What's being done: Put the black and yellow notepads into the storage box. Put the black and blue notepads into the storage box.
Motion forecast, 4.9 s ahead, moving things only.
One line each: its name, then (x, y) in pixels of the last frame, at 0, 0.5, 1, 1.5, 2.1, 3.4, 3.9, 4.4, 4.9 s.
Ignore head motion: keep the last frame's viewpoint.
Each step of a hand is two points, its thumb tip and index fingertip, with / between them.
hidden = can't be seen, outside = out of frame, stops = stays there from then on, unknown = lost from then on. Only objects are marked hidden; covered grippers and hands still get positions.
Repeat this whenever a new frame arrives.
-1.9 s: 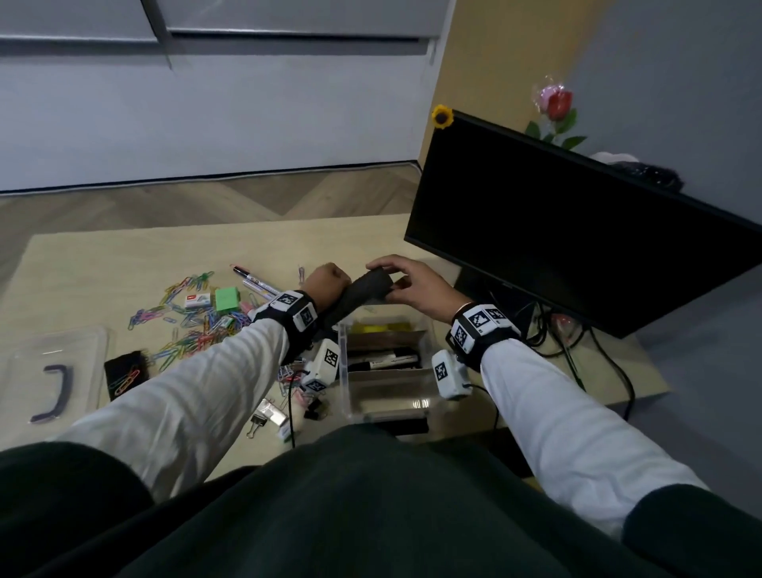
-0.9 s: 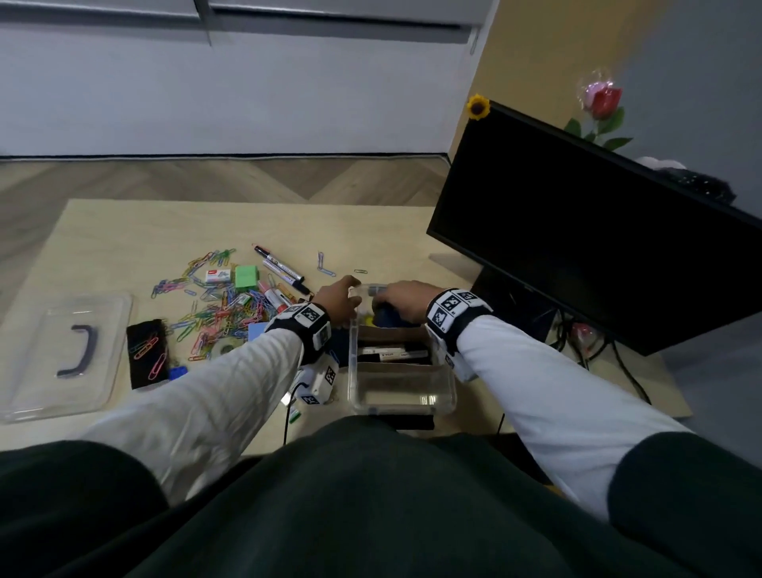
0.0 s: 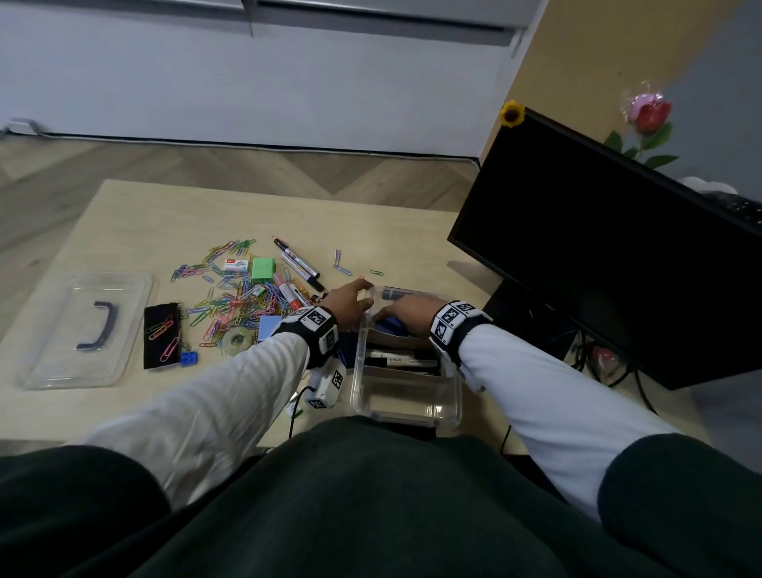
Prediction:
orange and purple notepad with black back: (346, 348) (346, 348) (346, 348) (342, 327) (316, 300) (383, 286) (395, 315) (390, 324) hidden
left hand: (371, 299)/(372, 290) (371, 298)/(372, 289) (329, 324)/(322, 317) (354, 344)/(321, 315) (319, 303)/(315, 303) (372, 296)/(373, 283) (373, 295)/(375, 292) stops
right hand: (394, 322)/(374, 315) (408, 330)/(395, 332) (360, 292)/(361, 283) (355, 321)/(355, 296) (349, 306)/(352, 288) (390, 306)/(390, 268) (400, 327)/(387, 301) (399, 328)/(386, 323) (373, 323)/(386, 314)

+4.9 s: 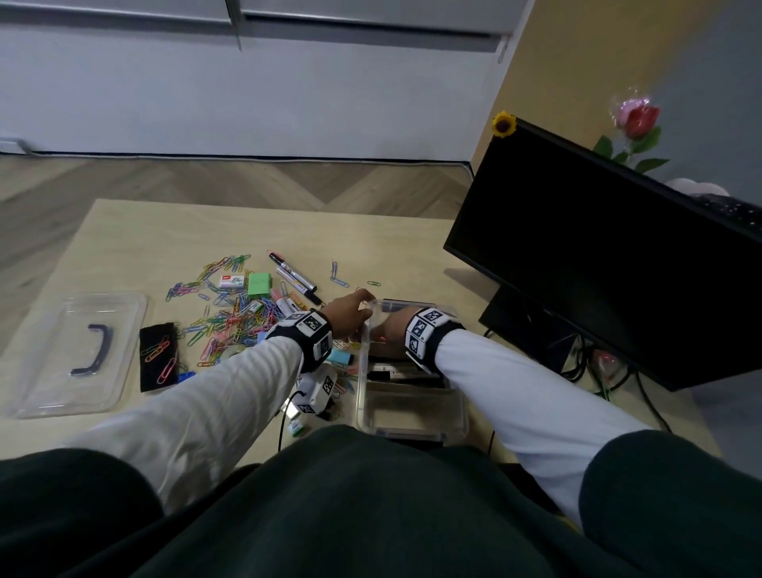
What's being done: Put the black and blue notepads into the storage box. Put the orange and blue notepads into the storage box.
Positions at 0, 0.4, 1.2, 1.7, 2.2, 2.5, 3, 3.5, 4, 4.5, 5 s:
orange and purple notepad with black back: (158, 356) (158, 356) (158, 356) (147, 342) (160, 340) (169, 334) (172, 340) (170, 336) (242, 296) (274, 293) (360, 292)
blue notepad: (267, 342) (267, 342) (267, 342) (267, 342) (267, 342) (267, 342) (268, 341) (268, 341) (269, 340) (296, 319) (324, 297)
left hand: (370, 309)/(373, 303) (370, 310)/(373, 304) (304, 321)/(304, 321) (171, 366)/(147, 350) (181, 365)/(145, 339) (182, 361)/(169, 348) (187, 329)/(181, 359) (184, 308)/(179, 353) (255, 343)/(253, 318) (291, 344)/(281, 320) (320, 297)/(321, 308)
right hand: (373, 336)/(385, 326) (384, 345)/(379, 329) (333, 305)/(332, 301) (286, 346)/(284, 338) (274, 355)/(269, 338) (268, 350)/(268, 332) (220, 351)/(212, 324) (220, 346)/(217, 335) (268, 314)/(282, 301) (311, 292)/(314, 282) (391, 296)/(387, 290)

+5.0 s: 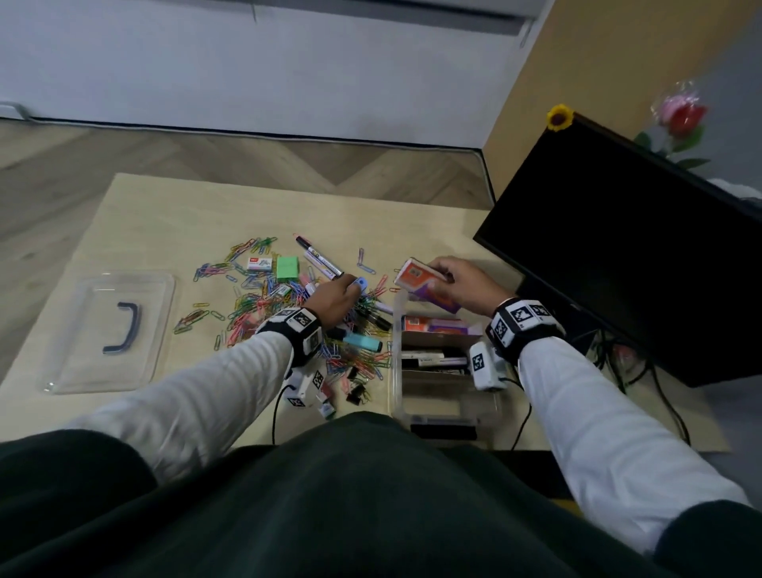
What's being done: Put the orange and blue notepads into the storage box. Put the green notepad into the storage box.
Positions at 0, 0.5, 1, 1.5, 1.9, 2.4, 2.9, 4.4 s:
orange and purple notepad with black back: (425, 284) (425, 323) (438, 319) (429, 319) stops
blue notepad: (358, 284) (386, 280) (410, 292) (454, 304) (468, 316) (460, 322) (451, 314) (451, 314)
left hand: (356, 284)/(355, 294) (386, 279)/(377, 288) (398, 273)/(398, 291) (442, 274)/(430, 294) (407, 312)/(396, 315) (393, 310)/(382, 307) (394, 310)/(382, 308) (288, 282)/(285, 261)
right hand: (429, 285)/(425, 279) (438, 323)/(433, 316) (459, 319)/(454, 314) (451, 299)/(447, 287) (464, 314)/(464, 302) (451, 313)/(456, 303) (454, 312)/(458, 303) (354, 332)/(367, 307)

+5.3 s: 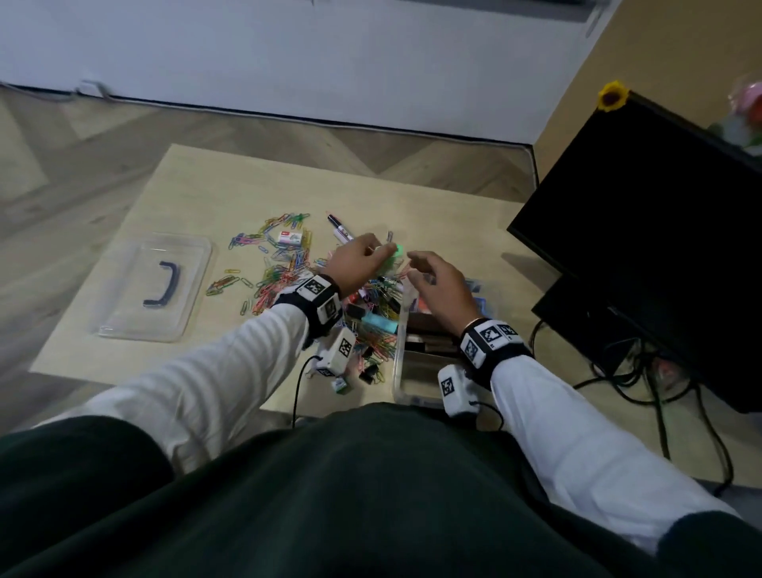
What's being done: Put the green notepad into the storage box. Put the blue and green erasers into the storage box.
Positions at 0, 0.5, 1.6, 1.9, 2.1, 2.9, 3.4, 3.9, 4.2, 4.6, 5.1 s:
green notepad: (396, 256) (445, 274) (479, 307) stops
roll of clear tape: hidden hidden hidden hidden hidden hidden hidden (288, 308) (286, 309) (282, 310) (268, 297)
left hand: (394, 243)/(382, 259) (450, 271)/(436, 276) (484, 302)/(458, 310) (455, 289)/(451, 291) (425, 268)/(423, 267) (291, 317)/(286, 292) (281, 328)/(290, 294) (282, 318)/(290, 288) (285, 324)/(281, 295) (288, 328)/(279, 298) (270, 283)/(273, 289)
right hand: (410, 272)/(407, 255) (472, 282)/(464, 276) (497, 309)/(494, 280) (495, 307)/(491, 280) (494, 293)/(491, 275) (333, 277)/(329, 276) (316, 278)/(314, 279) (304, 276)/(299, 273) (315, 284)/(308, 274) (327, 295)/(324, 286) (312, 290)/(322, 282)

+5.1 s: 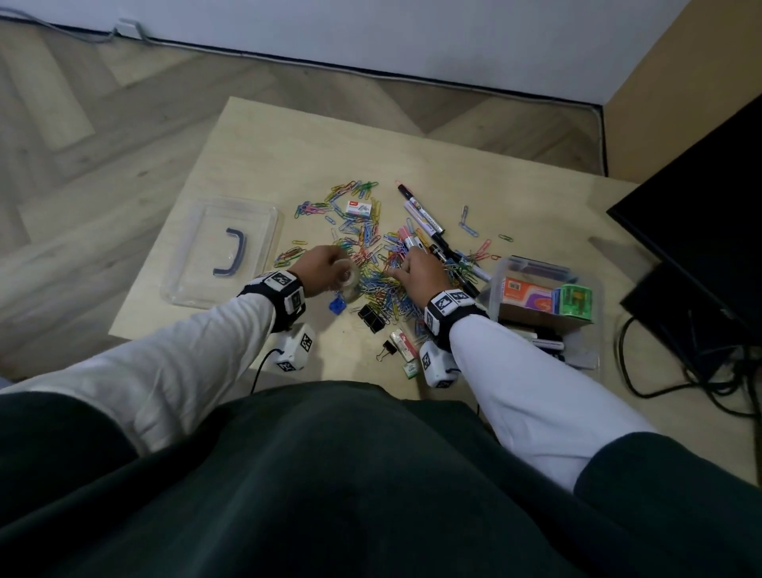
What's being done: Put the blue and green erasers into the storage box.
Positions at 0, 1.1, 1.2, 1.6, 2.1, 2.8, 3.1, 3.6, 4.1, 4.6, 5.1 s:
roll of clear tape: (348, 277) hidden hidden (523, 274) hidden hidden hidden hidden hidden hidden hidden
small blue eraser: (337, 305) (432, 249) (451, 248) (554, 268) (578, 291) (569, 282) (561, 279) (545, 296) (521, 301) stops
small green eraser: hidden hidden hidden hidden (604, 297) (601, 291) (592, 287) hidden hidden hidden (522, 292)
left hand: (347, 260)/(348, 267) (440, 258)/(424, 249) (462, 257)/(444, 246) (527, 248)/(523, 247) (525, 275)/(521, 265) (571, 268)/(558, 278) (564, 279)/(549, 275) (545, 295)/(538, 289) (524, 274)/(520, 275) (510, 279)/(507, 275) (514, 280)/(515, 275)
right hand: (389, 270)/(403, 262) (444, 238)/(443, 255) (463, 239)/(461, 254) (573, 263)/(558, 266) (597, 284)/(585, 286) (587, 278)/(583, 279) (576, 273)/(573, 277) (620, 266)/(601, 280) (573, 284)/(567, 277) (535, 290)/(540, 287) (544, 283)/(537, 286)

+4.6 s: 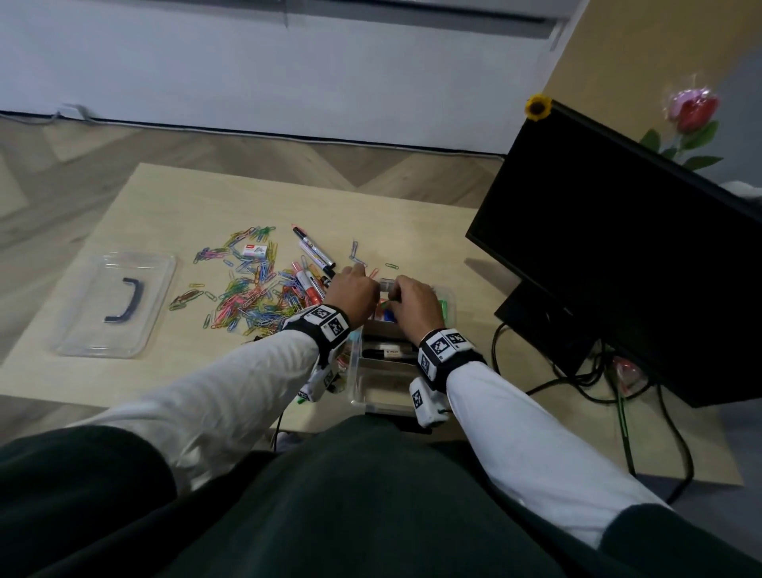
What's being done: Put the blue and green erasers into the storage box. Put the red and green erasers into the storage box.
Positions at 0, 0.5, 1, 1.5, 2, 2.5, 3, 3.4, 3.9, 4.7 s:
white eraser with red label: (254, 250) (254, 250) (254, 250) hidden hidden hidden hidden hidden hidden (399, 294)
long red and white eraser: (295, 373) (295, 373) (295, 373) (295, 373) (295, 373) (295, 373) (295, 373) (302, 378) (309, 358) hidden
left hand: (374, 298)/(373, 295) (379, 299)/(383, 294) (342, 269)/(344, 268) (271, 270)/(269, 251) (259, 273)/(256, 250) (279, 261)/(272, 249) (298, 350)/(312, 340) (295, 371)/(307, 351) (305, 357)/(304, 344) (408, 305)/(400, 288)
right hand: (395, 305)/(395, 301) (404, 298)/(400, 302) (356, 278)/(366, 268) (335, 301)/(355, 281) (337, 300)/(355, 279) (337, 299)/(355, 282) (332, 304)/(353, 285) (339, 298)/(358, 282) (386, 284)/(393, 273) (426, 294)/(426, 296)

